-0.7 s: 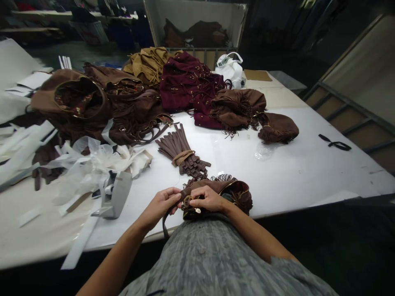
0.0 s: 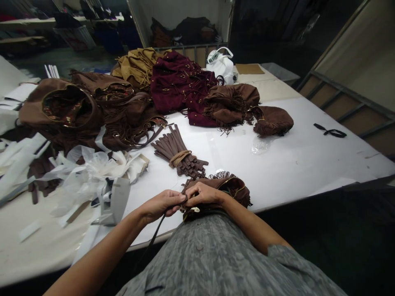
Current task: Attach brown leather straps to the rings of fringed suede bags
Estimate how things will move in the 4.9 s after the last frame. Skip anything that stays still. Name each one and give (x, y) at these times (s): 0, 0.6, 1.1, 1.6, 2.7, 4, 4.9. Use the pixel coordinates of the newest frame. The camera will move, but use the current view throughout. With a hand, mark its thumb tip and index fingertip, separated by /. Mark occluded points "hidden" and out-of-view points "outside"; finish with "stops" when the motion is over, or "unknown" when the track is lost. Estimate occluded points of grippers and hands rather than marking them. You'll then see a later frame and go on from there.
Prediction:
brown leather strap: (162, 218) (172, 219) (170, 217) (165, 219) (169, 211) (176, 192) (155, 201)
left hand: (187, 197)/(182, 207) (183, 191)/(178, 198) (183, 194)/(185, 193) (190, 195)/(186, 202) (186, 198)/(176, 208) (186, 190)/(182, 198) (189, 189)/(181, 196)
right hand: (185, 206)/(188, 207) (182, 211)/(185, 195) (185, 210)/(190, 202) (188, 212)/(192, 204) (180, 211)/(189, 206) (183, 209)/(188, 198) (182, 203)/(191, 194)

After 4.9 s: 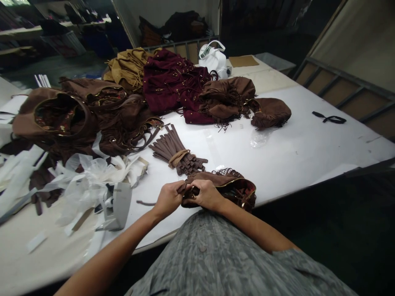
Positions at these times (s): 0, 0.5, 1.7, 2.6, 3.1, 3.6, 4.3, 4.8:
small brown fringed suede bag: (221, 188) (224, 187) (222, 187) (180, 173) (176, 166) (178, 204) (180, 195) (190, 202)
brown leather strap: (154, 203) (175, 204) (174, 205) (152, 203) (138, 202) (171, 169) (150, 213) (112, 237)
left hand: (188, 188)/(180, 196) (186, 181)/(185, 189) (189, 200)/(183, 209) (185, 180)/(186, 170) (176, 170)/(179, 162) (170, 178)/(173, 168) (157, 179)/(157, 174) (158, 186)/(152, 200)
right hand: (182, 203)/(191, 193) (185, 197)/(189, 188) (184, 223)/(188, 209) unknown

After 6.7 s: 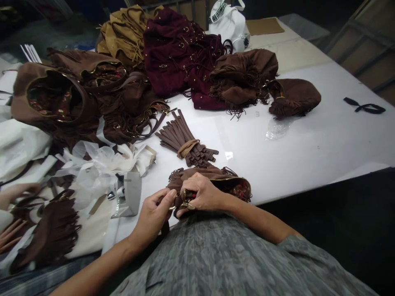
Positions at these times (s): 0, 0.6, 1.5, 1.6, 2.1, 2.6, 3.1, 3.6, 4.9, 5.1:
small brown fringed suede bag: (213, 188) (216, 188) (199, 191) (196, 195) (192, 194) (192, 195) (189, 194) (201, 191) (233, 185) (234, 185)
brown leather strap: (165, 224) (172, 219) (157, 248) (155, 243) (146, 220) (140, 226) (141, 220) (167, 216) (193, 225) (194, 221)
left hand: (178, 192)/(174, 205) (183, 186)/(179, 201) (169, 226)/(164, 241) (168, 222)/(162, 240) (159, 210)/(156, 228) (156, 214)/(151, 233) (148, 203)/(156, 213) (162, 189)/(165, 196) (207, 203)/(207, 215) (210, 207)/(208, 220)
right hand: (175, 215)/(188, 200) (180, 215)/(192, 205) (161, 251)/(168, 226) (160, 253)/(165, 225) (154, 233)/(161, 214) (152, 236)/(158, 220) (160, 210)/(157, 204) (164, 202)/(168, 194) (218, 217)/(202, 193) (221, 220)/(200, 196)

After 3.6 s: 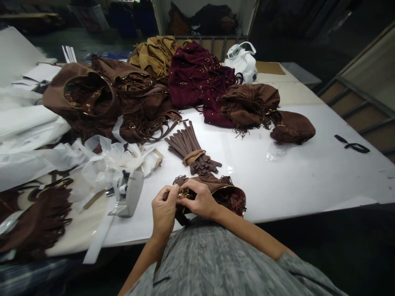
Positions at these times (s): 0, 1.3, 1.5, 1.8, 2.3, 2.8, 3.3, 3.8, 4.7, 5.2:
small brown fringed suede bag: (211, 195) (241, 194) (242, 194) (243, 193) (239, 195) (233, 197) (230, 193) (233, 191) (234, 195) (231, 197)
brown leather strap: (178, 214) (204, 224) (205, 220) (210, 208) (208, 207) (197, 204) (197, 199) (203, 191) (194, 208) (206, 216)
left hand: (177, 187)/(177, 195) (218, 205)/(215, 219) (221, 209)/(216, 223) (224, 215)/(217, 220) (222, 212)/(215, 221) (212, 211)/(203, 218) (212, 204)/(205, 211) (217, 199)/(208, 205) (209, 204)/(206, 210) (218, 221)/(208, 229)
right hand: (177, 200)/(181, 193) (226, 221)/(212, 197) (229, 224)/(210, 199) (228, 225)/(208, 199) (220, 228)/(217, 208) (211, 232)/(206, 198) (210, 218)/(209, 197) (214, 210)/(211, 195) (213, 210)/(213, 191) (213, 221)/(214, 220)

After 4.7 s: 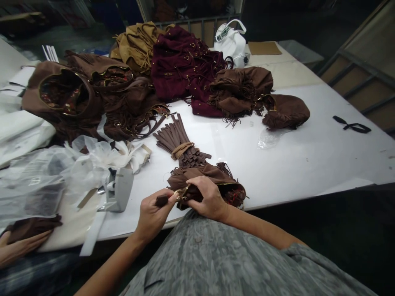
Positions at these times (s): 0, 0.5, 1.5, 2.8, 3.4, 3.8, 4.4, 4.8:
brown leather strap: (162, 201) (176, 207) (166, 183) (170, 183) (165, 182) (158, 186) (162, 187) (165, 186)
left hand: (179, 196)/(177, 202) (188, 212)/(178, 220) (183, 183)/(181, 189) (186, 187)/(179, 193) (181, 186)/(175, 192) (178, 185)/(176, 191) (184, 187)/(184, 188) (186, 190)/(183, 196)
right hand: (186, 201)/(185, 183) (189, 212)/(189, 211) (187, 188)/(184, 189) (182, 204)/(184, 184) (182, 200)/(180, 184) (182, 197)/(185, 173) (182, 192)/(186, 169) (182, 199)/(181, 171)

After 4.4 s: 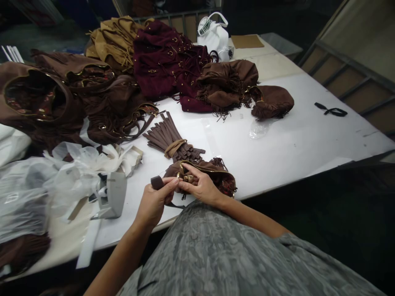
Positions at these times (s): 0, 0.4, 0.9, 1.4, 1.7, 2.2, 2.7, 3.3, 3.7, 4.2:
small brown fringed suede bag: (205, 177) (206, 176) (203, 171) (198, 170) (195, 169) stops
brown leather strap: (157, 183) (160, 181) (153, 177) (153, 175) (150, 174) (155, 184) (152, 185) (152, 182) (155, 174) (143, 188)
left hand: (180, 180)/(180, 182) (181, 183)/(180, 189) (176, 175)/(175, 183) (173, 173)/(170, 177) (167, 169)/(163, 174) (165, 171)/(162, 175) (161, 171)/(159, 175) (159, 174)/(159, 178) (160, 169)/(162, 172) (162, 172)/(164, 174)
right hand: (178, 185)/(180, 163) (179, 192)/(175, 165) (172, 193)/(167, 177) (166, 178)/(165, 171) (161, 175)/(161, 171) (163, 174)/(163, 172) (161, 175)/(161, 169) (163, 174)/(163, 173) (161, 163)/(169, 173) (166, 169)/(168, 174)

